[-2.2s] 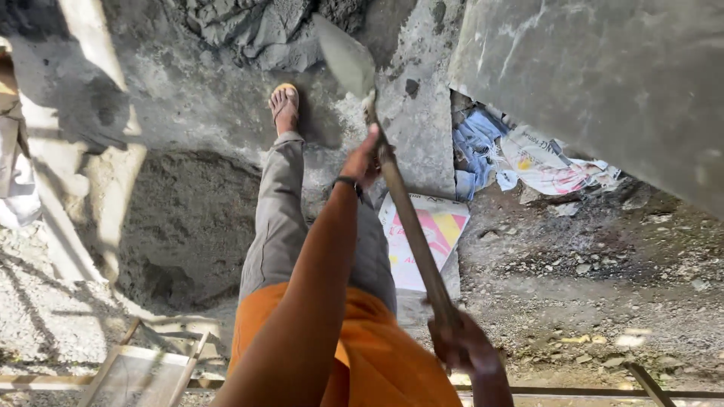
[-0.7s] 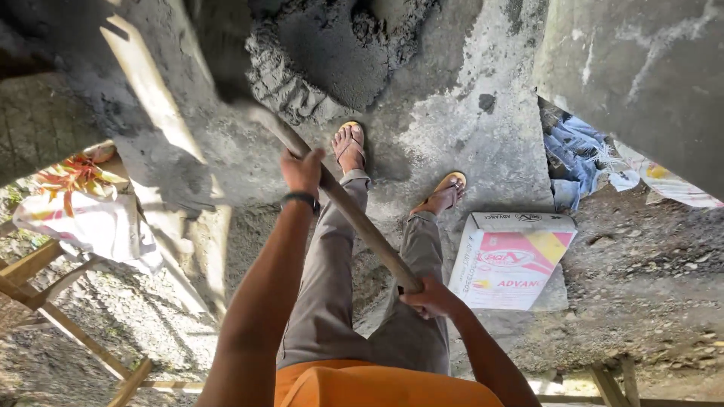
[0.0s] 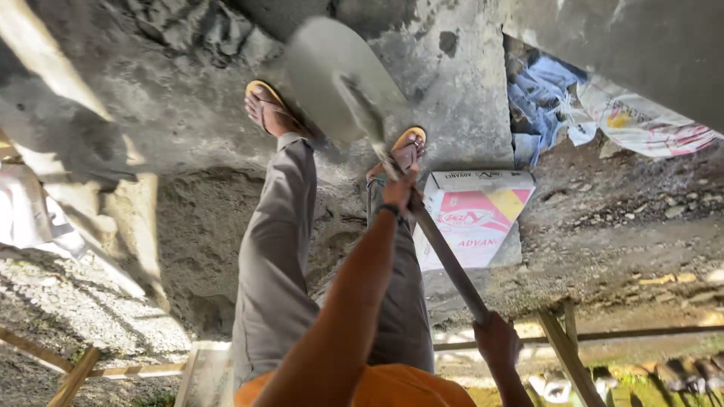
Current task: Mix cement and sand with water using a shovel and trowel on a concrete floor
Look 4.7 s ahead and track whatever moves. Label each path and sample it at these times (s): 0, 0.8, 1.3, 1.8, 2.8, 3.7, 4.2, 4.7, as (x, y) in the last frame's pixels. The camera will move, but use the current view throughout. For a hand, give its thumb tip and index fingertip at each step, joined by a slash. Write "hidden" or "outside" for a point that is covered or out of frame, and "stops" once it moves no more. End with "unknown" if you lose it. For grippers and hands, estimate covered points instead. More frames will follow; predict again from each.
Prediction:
wooden-handled metal shovel: (390, 167) (299, 150) (133, 61) (196, 9) (245, 34) (361, 120) (391, 100) (343, 56)
left hand: (417, 167)/(415, 187) (334, 156)/(323, 166) (187, 83)/(151, 76) outside (289, 67)/(245, 49) (395, 116)/(384, 137) (402, 100)/(393, 103) (358, 45)/(356, 59)
right hand: (477, 321)/(483, 321) (413, 290)/(418, 287) (326, 298)/(321, 296) (284, 165)/(263, 176) (343, 278)/(328, 290) (452, 291)/(467, 293) (430, 244)/(436, 246) (383, 233)/(398, 233)

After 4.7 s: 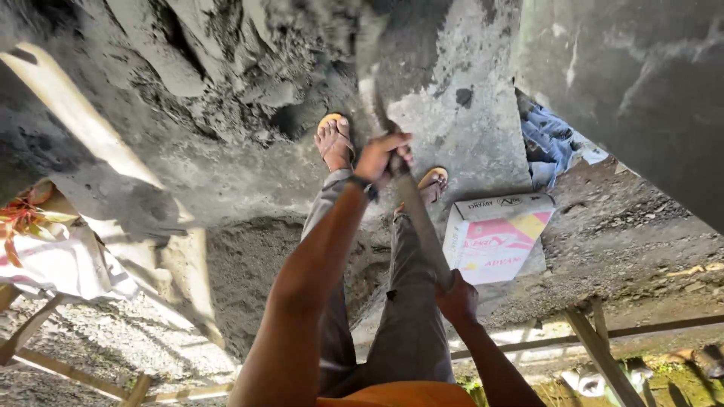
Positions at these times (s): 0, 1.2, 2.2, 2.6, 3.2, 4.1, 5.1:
wooden-handled metal shovel: (389, 136) (355, 147) (425, 160) (372, 173) (264, 164) (347, 181) (426, 110)
left hand: (406, 133)/(405, 143) (372, 141)/(373, 161) (442, 166)/(433, 178) (394, 171)/(386, 172) (304, 179)/(276, 173) (383, 199)/(361, 180) (430, 66)/(426, 68)
right hand: (434, 282)/(446, 279) (415, 313)/(426, 295) (507, 293)/(514, 294) (455, 297)/(461, 296) (406, 323)/(406, 310) (451, 363)/(450, 355) (455, 241)/(467, 237)

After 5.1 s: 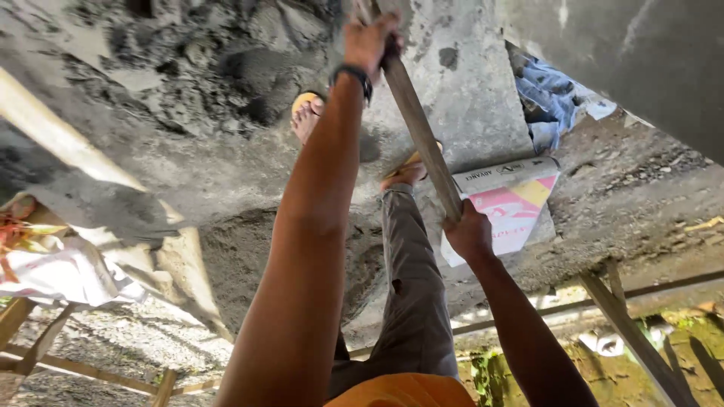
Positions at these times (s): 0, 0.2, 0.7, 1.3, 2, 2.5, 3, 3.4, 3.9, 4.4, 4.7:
wooden-handled metal shovel: (396, 77) (329, 100) (271, 108) (310, 146) (358, 167) (481, 176) (316, 102) (236, 158) (172, 244) (205, 160) (238, 140)
left hand: (393, 25)/(389, 28) (345, 83)/(346, 94) (283, 98)/(269, 98) (331, 154)/(325, 141) (389, 184)/(380, 189) (503, 166)/(502, 182) (340, 92)/(296, 96) (264, 161)/(245, 166) (190, 235)/(197, 249) (178, 111)/(178, 127) (230, 102)/(231, 112)
right hand: (443, 220)/(456, 215) (411, 272)/(425, 258) (386, 305)/(395, 287) (421, 329)/(431, 309) (479, 347)/(482, 331) (575, 338)/(580, 340) (460, 234)/(471, 228) (411, 298)/(420, 294) (408, 300)/(412, 274) (393, 260)/(398, 228) (414, 260)/(411, 246)

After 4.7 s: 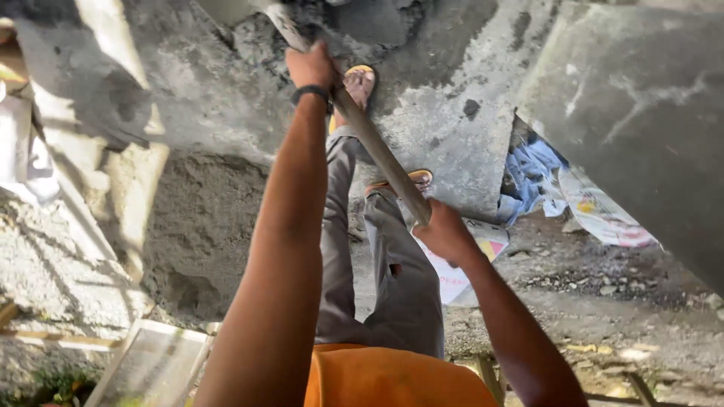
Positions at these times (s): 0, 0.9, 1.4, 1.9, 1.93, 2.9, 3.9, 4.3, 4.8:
wooden-handled metal shovel: (322, 70) (341, 154) (347, 171) (383, 189) (391, 192) (350, 122) (316, 95) (338, 157) (421, 208)
left hand: (322, 43)/(313, 52) (355, 141)/(348, 146) (363, 166)/(354, 168) (408, 187)/(404, 189) (416, 187)/(410, 188) (371, 130)/(363, 132) (320, 35)/(312, 30) (369, 187)/(360, 175) (437, 209)/(430, 214)
right hand: (418, 228)/(417, 219) (423, 292)/(430, 276) (424, 314)/(434, 302) (455, 330)/(469, 332) (460, 332)/(473, 334) (411, 262)/(418, 262) (325, 225)/(327, 234) (384, 331)/(389, 325) (430, 337)/(433, 345)

